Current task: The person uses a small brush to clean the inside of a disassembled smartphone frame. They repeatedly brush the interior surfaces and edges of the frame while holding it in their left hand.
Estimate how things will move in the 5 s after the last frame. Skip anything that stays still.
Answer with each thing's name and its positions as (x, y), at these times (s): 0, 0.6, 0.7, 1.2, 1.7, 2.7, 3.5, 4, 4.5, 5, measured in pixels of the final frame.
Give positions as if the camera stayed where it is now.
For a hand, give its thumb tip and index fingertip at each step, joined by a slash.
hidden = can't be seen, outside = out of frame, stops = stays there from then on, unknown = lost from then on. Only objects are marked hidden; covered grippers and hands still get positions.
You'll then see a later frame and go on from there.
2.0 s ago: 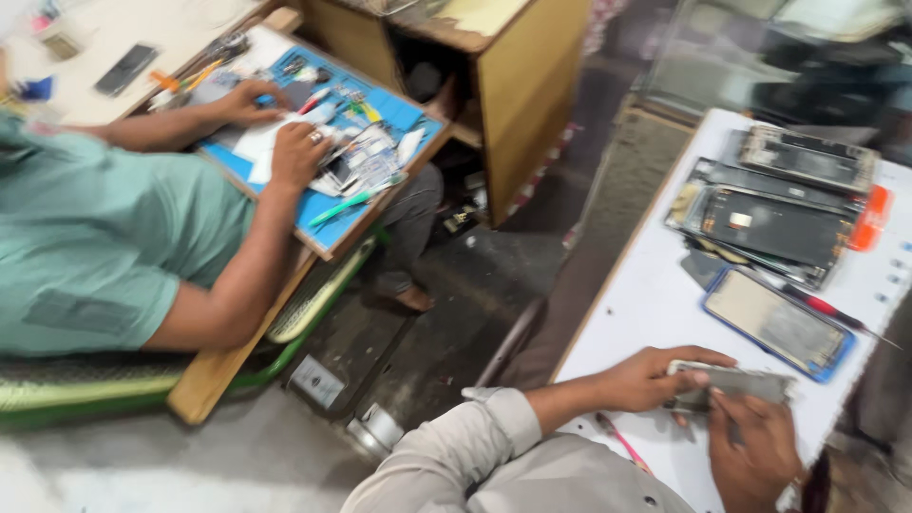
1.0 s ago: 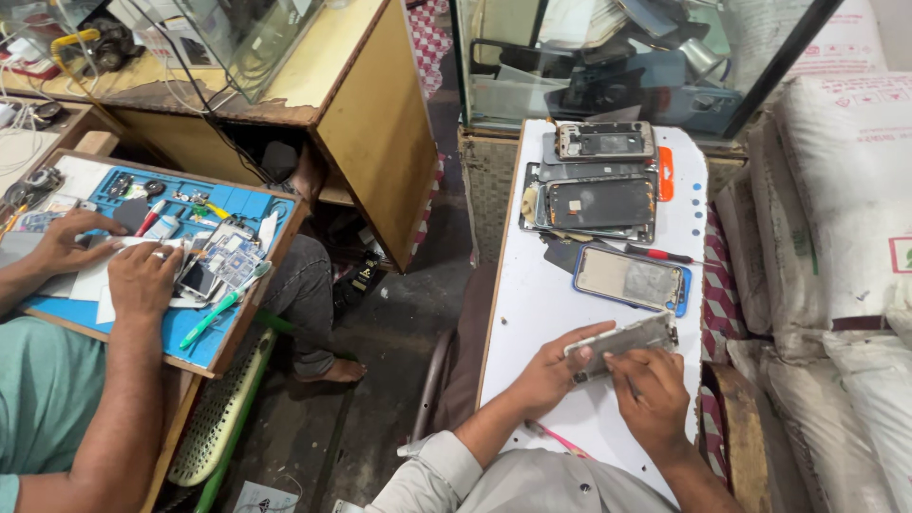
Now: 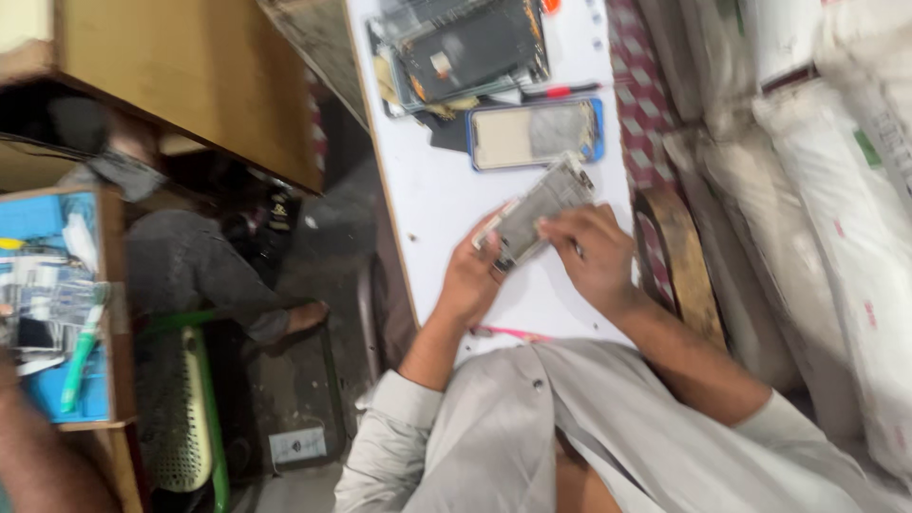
right hand: (543, 233)/(542, 227) (526, 246)/(530, 240) (526, 246)/(529, 240) (526, 246)/(528, 238) stops

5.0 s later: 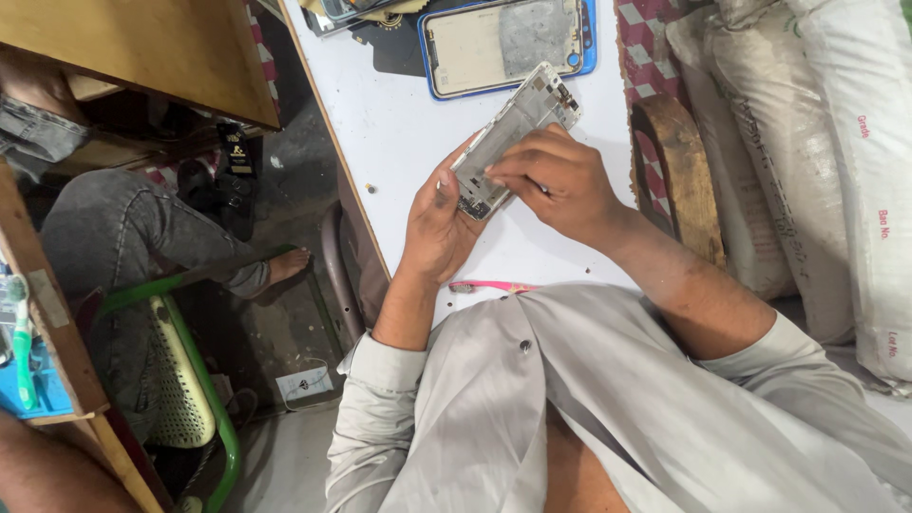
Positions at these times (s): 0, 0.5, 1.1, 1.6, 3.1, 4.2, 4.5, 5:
white and silver smartphone frame: (514, 140) (513, 139) (513, 135) (511, 136) (508, 140) (511, 136) (496, 134) (498, 148)

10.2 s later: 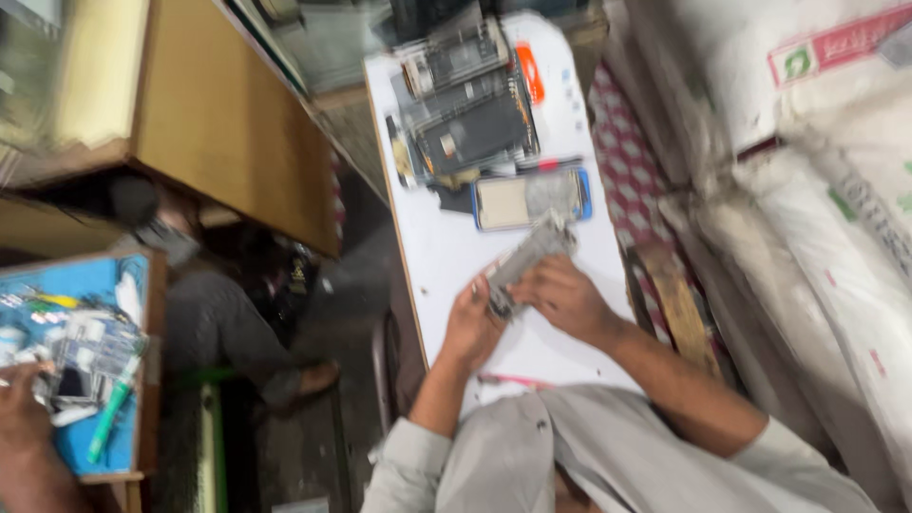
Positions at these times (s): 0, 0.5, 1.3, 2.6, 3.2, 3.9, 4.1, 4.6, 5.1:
right hand: (518, 297)/(512, 289) (514, 289)/(510, 279) (520, 283)/(514, 276) (524, 282)/(519, 276) (520, 292)/(514, 283) (520, 292)/(513, 282) (519, 286)/(516, 277) (518, 292)/(512, 284) (525, 279)/(521, 270)

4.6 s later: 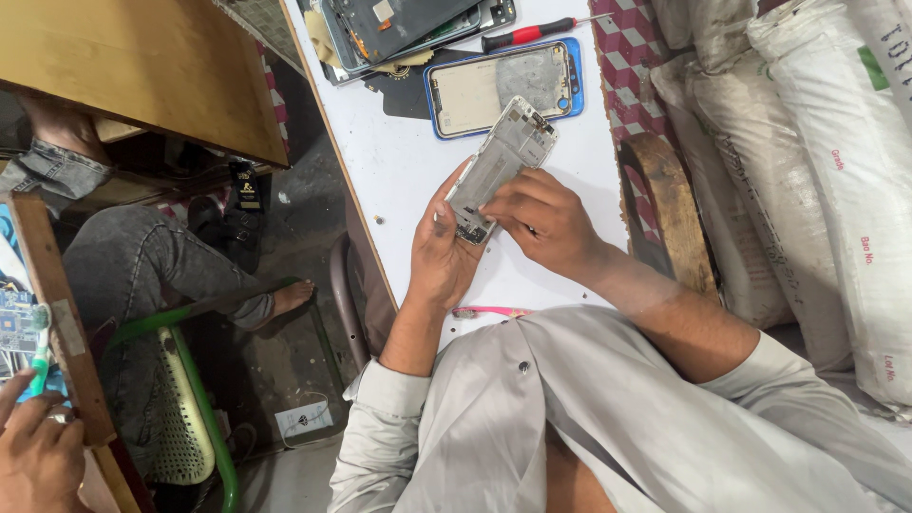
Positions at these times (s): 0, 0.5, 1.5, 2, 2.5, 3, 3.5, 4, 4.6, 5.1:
small thin metal cleaning tool: (529, 229) (539, 211) (530, 231) (534, 225) (535, 229) (535, 229) (535, 230) (533, 217) stops
right hand: (495, 218)/(487, 209) (503, 202)/(496, 192) stops

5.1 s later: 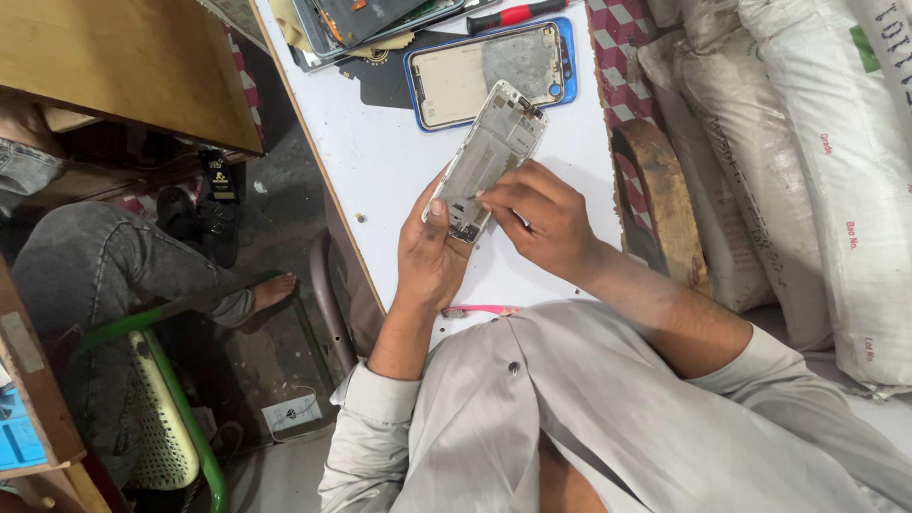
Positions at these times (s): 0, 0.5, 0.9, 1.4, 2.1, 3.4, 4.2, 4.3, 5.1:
small thin metal cleaning tool: (520, 219) (522, 227) (521, 211) (522, 212) (527, 209) (531, 206) (526, 214) (539, 190) (523, 204)
left hand: (432, 200)/(461, 165) (434, 201)/(463, 163) (436, 202)/(466, 165) (435, 203)/(466, 166) (437, 201)/(466, 165) (440, 202)/(468, 166) (435, 182)/(475, 145) (437, 182)/(475, 145) (439, 184)/(468, 137)
right hand: (488, 203)/(484, 193) (487, 205)/(483, 197) (489, 198)/(488, 190) (488, 197)/(487, 189) (488, 194)/(487, 184) (496, 188)/(497, 179) (497, 187)/(495, 178) (505, 176)/(500, 166) (493, 183)/(491, 173)

